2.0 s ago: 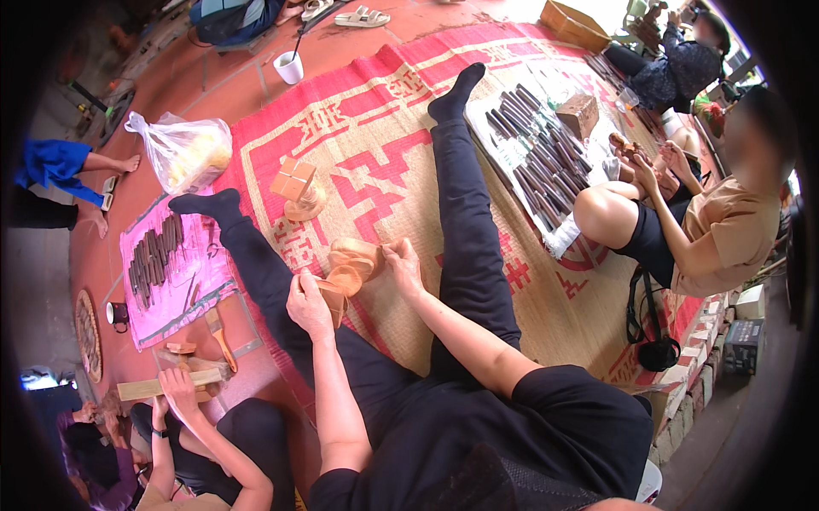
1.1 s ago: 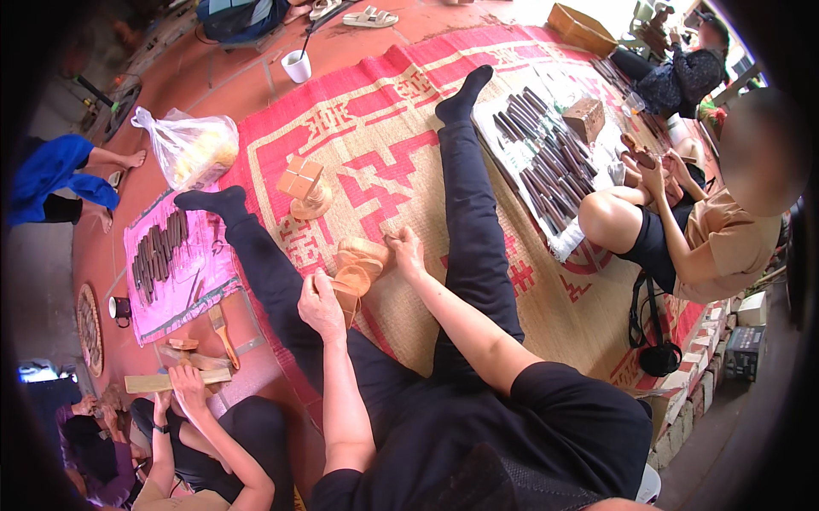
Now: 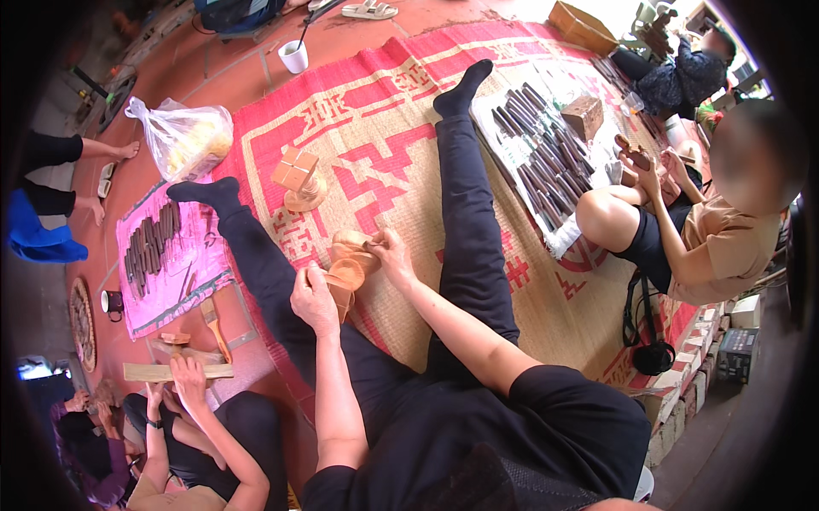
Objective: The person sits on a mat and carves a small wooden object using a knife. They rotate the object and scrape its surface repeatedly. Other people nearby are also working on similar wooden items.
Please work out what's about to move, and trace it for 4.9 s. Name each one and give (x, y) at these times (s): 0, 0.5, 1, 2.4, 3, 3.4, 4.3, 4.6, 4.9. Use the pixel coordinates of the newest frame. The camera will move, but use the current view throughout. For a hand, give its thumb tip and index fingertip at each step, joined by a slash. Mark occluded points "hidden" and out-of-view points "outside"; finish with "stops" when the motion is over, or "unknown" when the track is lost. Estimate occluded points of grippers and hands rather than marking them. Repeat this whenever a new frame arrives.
small folded sandpaper piece: (369, 241) (373, 236) (381, 227) (372, 230) (361, 237) (359, 234) (353, 233) (358, 222) (357, 221)
left hand: (311, 264)/(320, 274) (319, 261)/(323, 272) (325, 260)/(326, 270) (328, 263)/(329, 273) (327, 260)/(329, 272) (325, 265)/(328, 275) (338, 261)/(335, 273) (346, 263)/(342, 274) (349, 264)/(345, 276)
right hand: (372, 242)/(375, 241) (372, 237)/(376, 238) (376, 230)/(382, 230) (370, 231)/(374, 231) (363, 234)/(367, 232) (362, 231)/(368, 232) (357, 230)/(366, 229) (358, 224)/(365, 223) (356, 221)/(363, 220)

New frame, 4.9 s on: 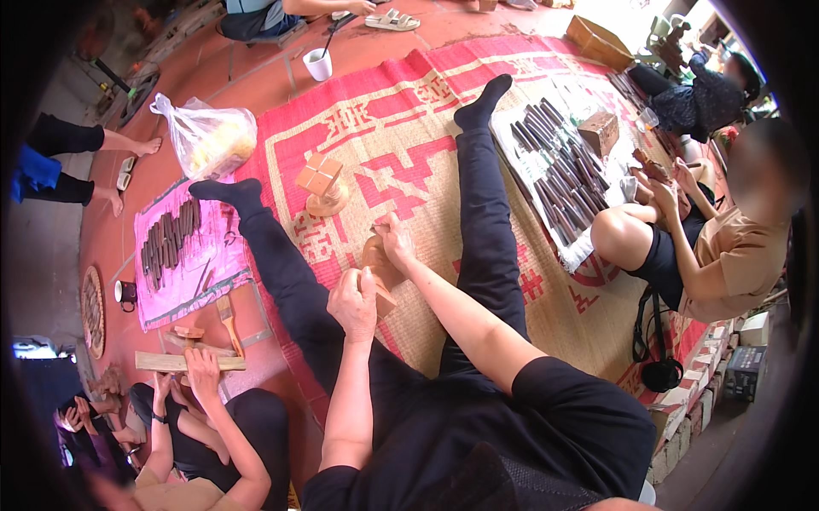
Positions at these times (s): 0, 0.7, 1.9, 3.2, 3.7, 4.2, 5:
small folded sandpaper piece: (375, 229) (363, 241) (365, 252) (374, 240) (372, 239) (378, 239) (388, 236)
left hand: (367, 270)/(362, 281) (372, 275)/(368, 284) (378, 277)/(372, 288) (387, 278)/(379, 290) (386, 278)/(379, 289) (383, 272)/(376, 282) (377, 274)/(371, 285)
right hand: (374, 229)/(381, 228) (362, 239)/(371, 236) (360, 254)/(369, 247) (377, 236)/(382, 235) (375, 237)/(380, 231) (383, 240)/(387, 236) (386, 234)/(393, 235)

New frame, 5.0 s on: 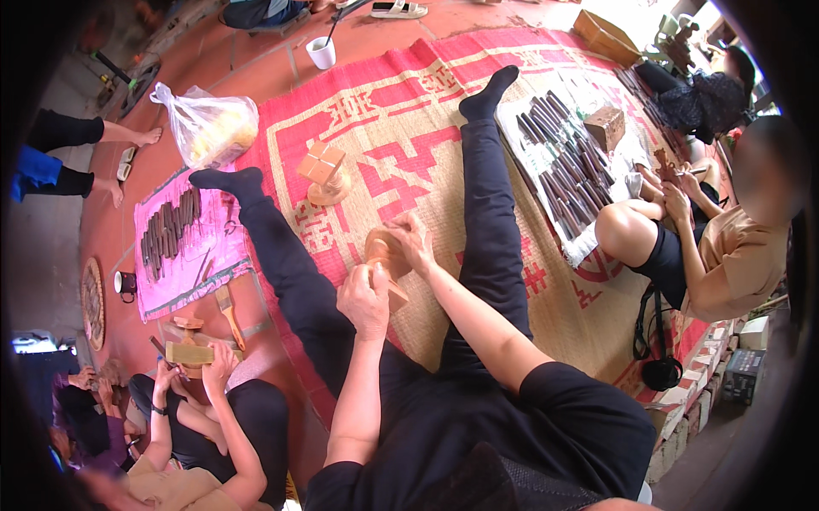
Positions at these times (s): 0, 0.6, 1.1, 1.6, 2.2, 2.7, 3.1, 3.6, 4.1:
small folded sandpaper piece: (390, 226) (390, 238) (395, 236) (410, 229) (405, 225) (395, 238) (399, 239) (396, 243) (399, 248)
left hand: (379, 265)/(372, 275) (375, 261)/(370, 272) (374, 261)/(369, 272) (372, 261)/(367, 271) (360, 260)/(358, 270) (356, 257)/(354, 267) (347, 258)/(348, 270) (345, 257)/(348, 268) (340, 262)/(345, 272)
right hand: (388, 224)/(395, 225) (393, 238)/(397, 238) (398, 235)/(400, 237) (410, 228)/(412, 230) (404, 233)/(405, 234) (399, 238)/(402, 239) (403, 242)/(403, 240) (401, 244)/(401, 243) (400, 250)/(401, 250)

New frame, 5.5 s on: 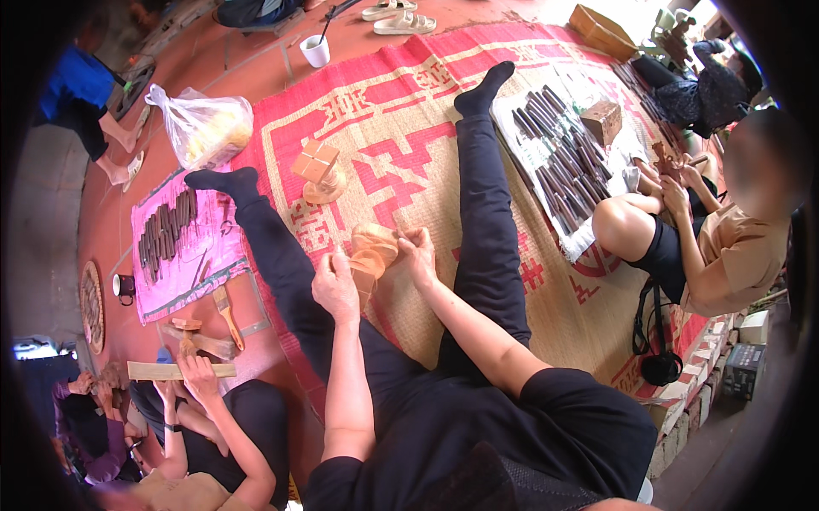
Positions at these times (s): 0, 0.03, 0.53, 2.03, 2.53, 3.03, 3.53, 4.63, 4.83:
small folded sandpaper piece: (399, 235) (403, 235) (398, 239) (407, 218) (396, 219) (385, 227) (378, 228) (389, 216) (383, 224)
left hand: (336, 251)/(340, 259) (337, 250)/(341, 259) (330, 254)/(336, 263) (342, 251)/(345, 263) (342, 252)/(345, 263) (339, 249)/(343, 260) (350, 252)/(350, 266) (363, 255)/(359, 268) (369, 254)/(364, 268)
right hand: (402, 238)/(405, 235) (403, 236)/(406, 233) (397, 240)/(399, 241) (402, 221)/(403, 223) (390, 219)/(394, 219) (383, 229)/(391, 226) stops

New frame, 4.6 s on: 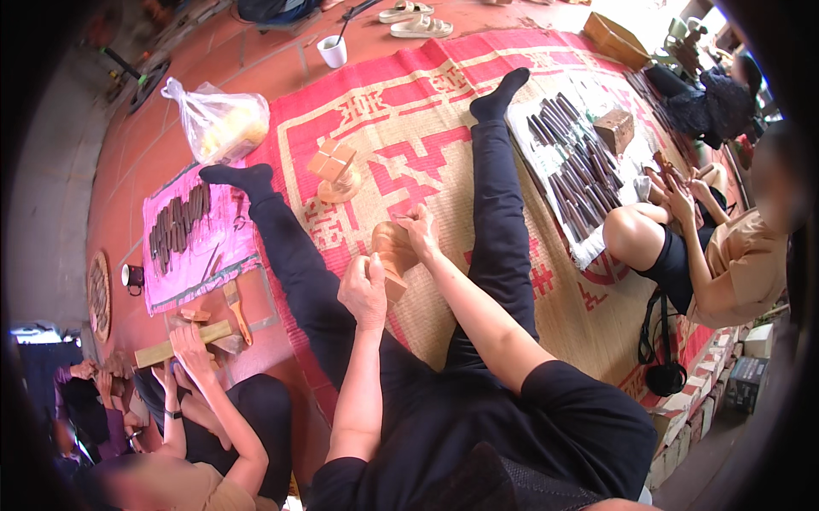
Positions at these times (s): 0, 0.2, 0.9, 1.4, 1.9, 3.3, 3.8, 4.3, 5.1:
small folded sandpaper piece: (403, 217) (397, 224) (390, 220) (396, 215) (418, 215) (416, 220) (412, 224) (411, 240) (412, 226)
left hand: (377, 254)/(372, 267) (383, 254)/(377, 267) (393, 252)/(386, 266) (394, 252)/(386, 267) (390, 250)/(383, 264) (381, 255)/(375, 266) (367, 252)/(366, 262) (348, 249)/(353, 258) (347, 249)/(353, 257)
right hand: (395, 219)/(402, 219) (393, 224)/(401, 222) (390, 221)/(394, 218) (395, 218)/(401, 217) (410, 218)/(418, 221) (414, 228)/(419, 228) (411, 237)/(415, 238) (411, 240)/(414, 243) (408, 229)/(411, 229)

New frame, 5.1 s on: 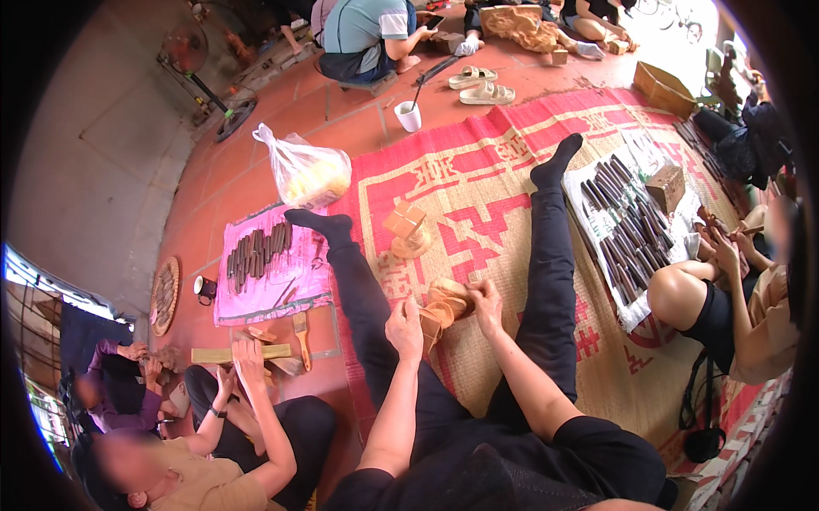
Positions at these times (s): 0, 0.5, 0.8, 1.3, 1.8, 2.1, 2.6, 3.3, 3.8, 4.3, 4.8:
small folded sandpaper piece: (472, 285) (465, 289) (471, 281) (461, 286) (457, 289) (466, 283) (456, 283) (459, 274) (444, 281) (452, 275) (471, 270)
left hand: (410, 299)/(415, 307) (414, 300)/(418, 309) (414, 301)/(418, 310) (416, 301)/(420, 310) (422, 298)/(421, 310) (425, 300)/(423, 311) (433, 301)/(429, 312) (434, 302)/(430, 312) stops
right hand: (468, 287)/(471, 288) (466, 291)/(468, 290) (467, 284)/(472, 286) (467, 286)/(469, 286) (459, 289)/(465, 287) (460, 282)/(467, 282) (456, 283)/(462, 283) (455, 277)/(463, 277) (446, 278)/(452, 276) (447, 274)/(455, 274) (461, 272)/(469, 271)

